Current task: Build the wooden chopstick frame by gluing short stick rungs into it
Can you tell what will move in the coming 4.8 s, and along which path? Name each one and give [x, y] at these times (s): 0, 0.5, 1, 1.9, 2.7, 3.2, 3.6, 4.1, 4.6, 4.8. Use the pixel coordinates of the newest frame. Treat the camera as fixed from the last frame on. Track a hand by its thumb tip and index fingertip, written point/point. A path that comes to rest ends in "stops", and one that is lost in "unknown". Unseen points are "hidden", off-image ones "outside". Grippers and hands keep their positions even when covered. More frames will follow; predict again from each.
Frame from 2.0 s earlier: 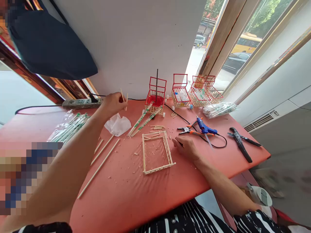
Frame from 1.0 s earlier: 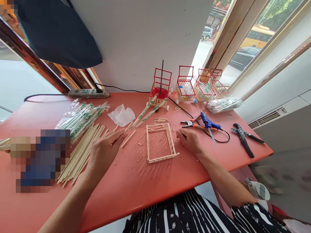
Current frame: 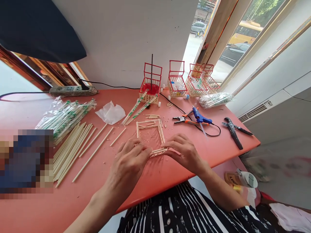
short wooden stick: [158, 151] [156, 151] [152, 152] [153, 151] [153, 151] [152, 150] [153, 150] [153, 150] [152, 148] [156, 142]
left hand: [148, 151]/[152, 156] [150, 153]/[154, 149] [140, 157]/[140, 156] [137, 157]/[139, 157] [137, 156]/[141, 155] [137, 156]/[139, 154] [137, 156]/[140, 155] [137, 155]/[140, 155] [128, 153]/[131, 150] [115, 140]/[116, 140]
right hand: [163, 153]/[160, 148] [164, 149]/[163, 149] [164, 148]/[165, 149] [166, 149]/[162, 143] [167, 147]/[160, 147] [166, 146]/[160, 147] [166, 146]/[161, 147] [166, 146]/[161, 148] [164, 145]/[164, 148] [168, 139]/[167, 143]

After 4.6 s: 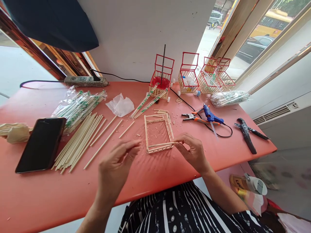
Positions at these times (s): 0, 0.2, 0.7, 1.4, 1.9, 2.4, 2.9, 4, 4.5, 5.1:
short wooden stick: [161, 144] [165, 139] [172, 133] [174, 154] [172, 149] [169, 147] [166, 143] [164, 145] [161, 145] [159, 146]
short wooden stick: [127, 129] [129, 127] [128, 123] [175, 157] [172, 151] [170, 149] [166, 145] [164, 144] [162, 141] [155, 142]
left hand: [137, 147]/[140, 144] [125, 133]/[125, 132] [119, 129]/[118, 132] [164, 158]/[164, 159] [160, 154]/[161, 160] [160, 157]/[162, 158] [156, 144]/[158, 148] [154, 145]/[155, 150] [150, 143]/[151, 146] [144, 147]/[143, 148]
right hand: [174, 142]/[172, 145] [178, 137]/[176, 140] [185, 131]/[184, 134] [179, 152]/[175, 152] [185, 150]/[173, 148] [180, 143]/[175, 144] [176, 139]/[173, 140] [175, 142]/[170, 142] [175, 141]/[171, 144] [174, 142]/[171, 144]

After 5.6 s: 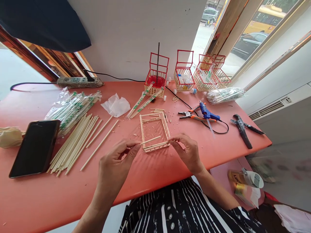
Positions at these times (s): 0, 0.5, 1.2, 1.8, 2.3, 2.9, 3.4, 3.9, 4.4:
short wooden stick: [156, 145] [156, 145] [181, 139] [177, 157] stops
short wooden stick: [151, 140] [154, 132] [126, 136] [132, 145] [126, 149] stops
left hand: [139, 145]/[138, 147] [144, 138]/[145, 138] [120, 145]/[120, 146] [130, 152]/[130, 147] [142, 150]/[142, 148] [140, 149]/[142, 146] [141, 148]/[142, 147] [159, 149]/[164, 141] [165, 144]/[168, 142]
right hand: [170, 140]/[167, 143] [169, 140]/[167, 143] [193, 134]/[190, 136] [183, 142]/[177, 139] [172, 143]/[169, 142] [170, 141]/[169, 144] [171, 141]/[170, 142] [168, 142]/[168, 141] [168, 141]/[168, 142]

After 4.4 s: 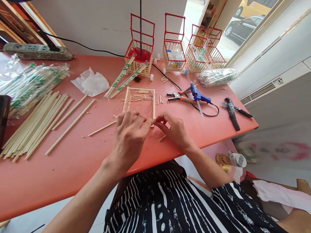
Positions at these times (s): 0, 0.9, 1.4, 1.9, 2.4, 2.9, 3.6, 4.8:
wooden chopstick frame: [139, 106] [137, 110] [135, 114] [135, 114] [135, 114] [128, 123] [133, 121] [138, 117]
left hand: [150, 124]/[153, 122] [120, 128]/[122, 128] [121, 131]/[124, 132] [121, 131]/[124, 133] [121, 131]/[124, 133] [86, 118]/[94, 117] [126, 91]/[127, 97] [97, 114]/[99, 114]
right hand: [153, 121]/[154, 123] [157, 124]/[156, 125] [156, 125]/[150, 124] [156, 124]/[150, 124] [157, 123]/[149, 123] [153, 136]/[140, 134] [158, 118]/[151, 120] [163, 123]/[155, 120]

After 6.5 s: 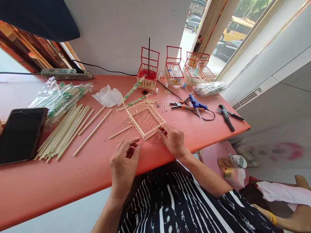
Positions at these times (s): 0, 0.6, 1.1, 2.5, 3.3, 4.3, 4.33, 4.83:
short wooden stick: [175, 131] [175, 131] [175, 131] [107, 128] [121, 122] stops
tiny wooden rung piece: hidden hidden [156, 143] [129, 147] [125, 136] [114, 120] [113, 119] [105, 109]
left hand: [140, 144]/[140, 141] [140, 144]/[140, 141] [155, 147]/[155, 144] [123, 149]/[126, 151] [121, 137]/[121, 138] [140, 143]/[139, 143] [140, 143]/[139, 143] [116, 113]/[109, 113]
right hand: [159, 130]/[159, 131] [159, 130]/[159, 132] [155, 144]/[154, 147] [114, 119]/[116, 127] [172, 110]/[169, 112] [173, 128]/[169, 127] [172, 128]/[168, 127] [163, 109]/[160, 104]

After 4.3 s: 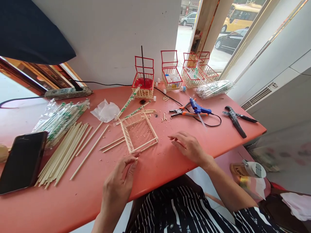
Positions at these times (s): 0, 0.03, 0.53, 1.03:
tiny wooden rung piece: [105, 141] [104, 141] [93, 132] [111, 125]
left hand: [136, 162]/[136, 161] [136, 162]/[135, 161] [105, 135]/[98, 135] [122, 126]/[121, 121]
right hand: [172, 140]/[168, 139] [171, 141]/[167, 139] [160, 120]/[157, 115] [153, 117]/[147, 112]

